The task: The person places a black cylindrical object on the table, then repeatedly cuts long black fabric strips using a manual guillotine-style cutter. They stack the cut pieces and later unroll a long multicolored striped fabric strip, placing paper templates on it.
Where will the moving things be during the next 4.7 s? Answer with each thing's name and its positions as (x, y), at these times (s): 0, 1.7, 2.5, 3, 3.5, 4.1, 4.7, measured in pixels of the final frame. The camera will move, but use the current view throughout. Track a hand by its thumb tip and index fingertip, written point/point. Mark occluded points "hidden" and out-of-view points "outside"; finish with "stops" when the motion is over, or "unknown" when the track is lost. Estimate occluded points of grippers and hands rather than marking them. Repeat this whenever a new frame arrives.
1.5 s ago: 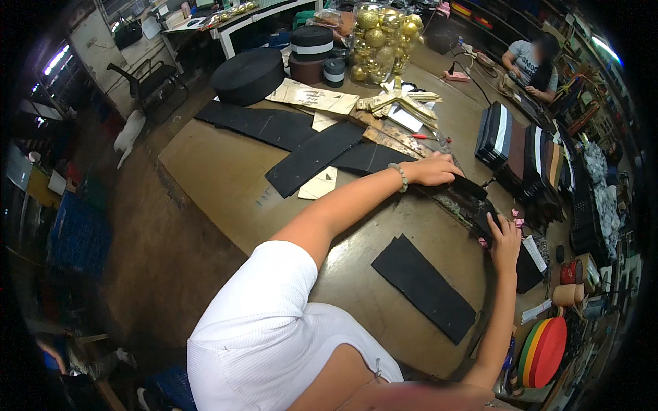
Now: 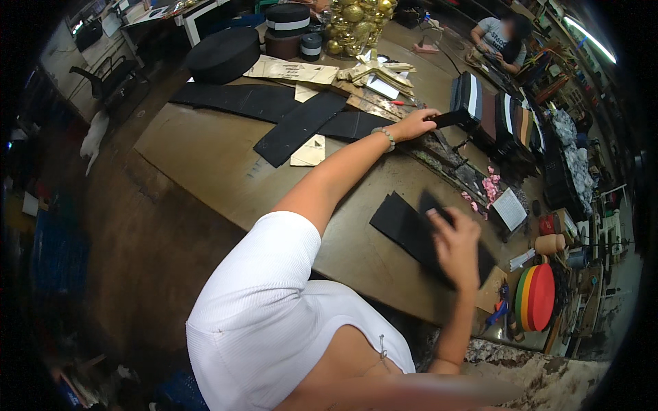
long black fabric strip with chalk marks: (344, 123) (296, 191) (306, 207) (303, 203) (311, 215) (351, 197) (337, 175)
short black fabric strip bundle: (300, 126) (255, 98) (249, 96) (248, 99) (255, 99) stops
cut black fabric piece: (452, 234) (419, 234) stops
left hand: (435, 128)/(442, 122) (234, 116)/(261, 86) (221, 104)/(245, 81) (223, 109)/(241, 89) (214, 140)/(199, 148) (188, 121)/(174, 131) (148, 86)/(137, 99)
right hand: (438, 238)/(434, 214) (364, 248)/(347, 254) (437, 281)/(428, 276) (433, 278)/(436, 266) (499, 292)/(494, 285) (513, 258)/(501, 256) (475, 242)/(461, 247)

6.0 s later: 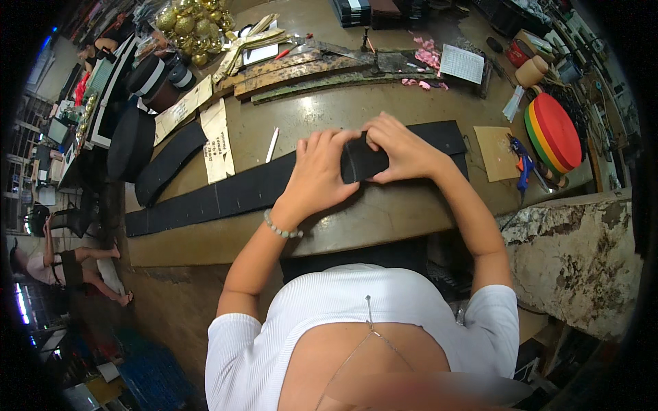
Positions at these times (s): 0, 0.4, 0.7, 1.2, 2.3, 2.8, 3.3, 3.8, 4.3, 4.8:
long black fabric strip with chalk marks: (276, 183) (242, 177) (141, 109) (192, 211) (245, 91) (261, 70) (267, 82) (262, 89) stops
left hand: (350, 184)/(351, 132) (230, 194)/(218, 157) (154, 126)/(118, 85) (156, 253)/(163, 226) (324, 67)/(325, 26) (330, 46)/(359, 36) (334, 61)/(354, 49) (335, 64)/(357, 52) stops
right hand: (374, 179)/(376, 147) (422, 161)/(401, 131) (356, 62)/(297, 29) (304, 155)/(261, 147) (431, 24)/(387, 14) (428, 41)/(390, 32) (422, 53)/(391, 43) (423, 53)/(391, 48) stops

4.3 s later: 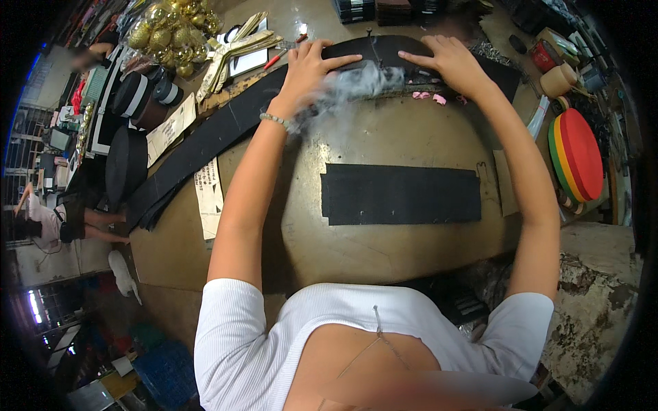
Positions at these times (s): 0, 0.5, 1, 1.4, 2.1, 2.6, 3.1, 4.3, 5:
long black fabric strip with chalk marks: (252, 105) (251, 107) (244, 111) (227, 124) (222, 127) (217, 134) (216, 142) (254, 91) (257, 102)
cut black fabric piece: hidden hidden hidden (448, 73) (452, 81) (467, 89) (404, 190) stops
left hand: (330, 71)/(359, 57) (330, 71)/(356, 60) (327, 71)/(350, 55) (326, 73)/(347, 56) (328, 75)/(341, 59) (328, 75)/(339, 58) (345, 72)/(322, 39) (339, 68)/(353, 51) (344, 73)/(358, 55)
right hand: (439, 57)/(399, 52) (440, 60)/(401, 51) (440, 64)/(406, 54) (437, 72)/(407, 59) (441, 89)/(412, 69) (449, 94)/(426, 75) (375, 222)/(363, 185) (421, 54)/(397, 43) (422, 56)/(391, 53)

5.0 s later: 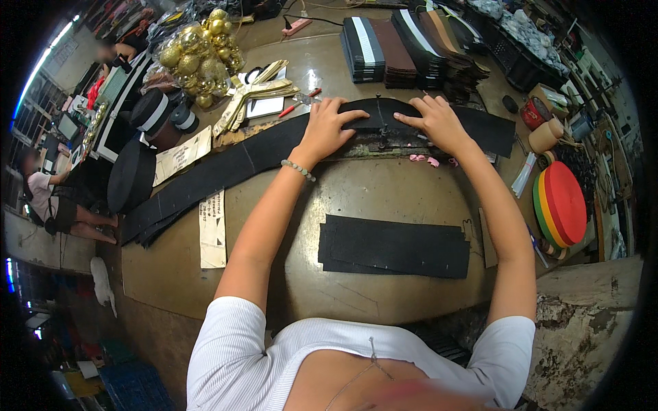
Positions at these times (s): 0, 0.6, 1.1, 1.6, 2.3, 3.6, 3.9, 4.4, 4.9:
long black fabric strip with chalk marks: (269, 147) (269, 147) (271, 145) (269, 146) (246, 160) (224, 175) (226, 178) (250, 191) (273, 153)
cut black fabric piece: hidden hidden hidden hidden (456, 131) (467, 196) (397, 240) stops
left hand: (350, 131)/(365, 116) (350, 131)/(364, 117) (349, 131)/(365, 118) (347, 125)/(365, 108) (346, 135)/(366, 118) (343, 131)/(353, 109) (373, 136)/(366, 86) (426, 204)/(412, 124) (361, 138)/(366, 119)
right hand: (422, 120)/(394, 116) (425, 121)/(396, 118) (423, 121)/(397, 119) (432, 122)/(400, 108) (423, 136)/(401, 121) (438, 205)/(413, 183) (355, 275)/(343, 239) (350, 160)/(338, 136) (435, 124)/(422, 107)

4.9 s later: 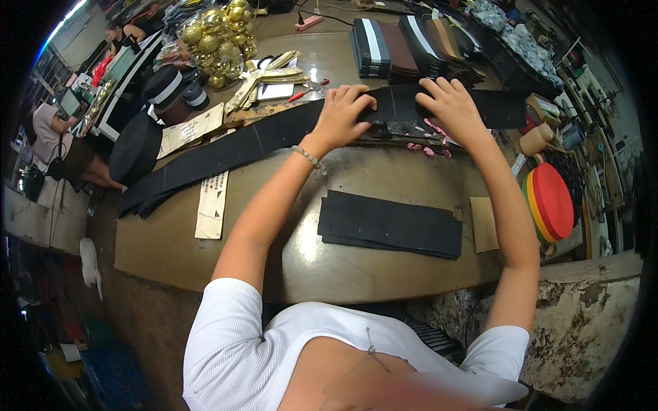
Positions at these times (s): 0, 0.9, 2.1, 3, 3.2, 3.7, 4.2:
long black fabric strip with chalk marks: (283, 130) (280, 125) (276, 130) (270, 131) (269, 133) (250, 139) (245, 140)
left hand: (364, 125)/(370, 107) (358, 117)/(372, 103) (358, 121)/(373, 107) (350, 118)/(373, 106) stops
right hand: (432, 116)/(422, 99) (416, 108)/(393, 100) (420, 115)/(392, 108) (421, 117)/(398, 109) (423, 120)/(397, 109) (422, 130)/(397, 114) (418, 133)/(400, 120)

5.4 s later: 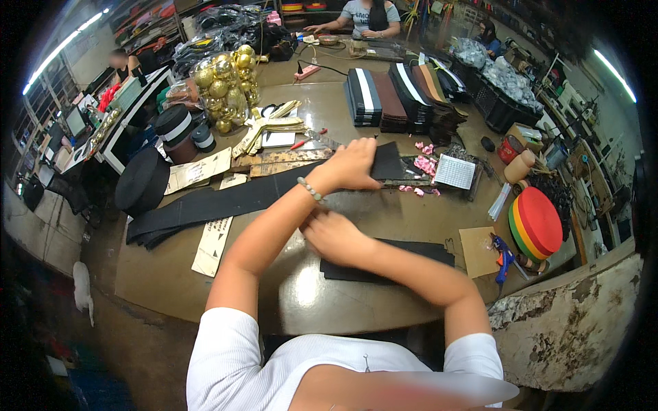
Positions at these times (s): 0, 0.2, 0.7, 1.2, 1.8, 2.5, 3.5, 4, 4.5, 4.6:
long black fabric strip with chalk marks: (262, 192) (278, 195) (314, 177) (302, 157) (303, 163) (302, 164) (293, 170) (289, 173) (267, 176) (267, 176)
left hand: (377, 186)/(370, 150) (400, 188)/(389, 141) (372, 172)/(370, 140) (351, 154)/(367, 139) (349, 166)/(365, 152) (347, 168)/(366, 155) (346, 164)/(363, 153) (347, 166)/(362, 152) stops
right hand: (319, 251)/(312, 230) (334, 177)/(329, 160) (411, 146)/(408, 141) (406, 148)/(392, 140) (413, 154)/(390, 149) (411, 159)/(388, 156) (416, 160)/(396, 151) (416, 162)/(395, 155) (416, 168)/(396, 161) (417, 168)/(397, 161)

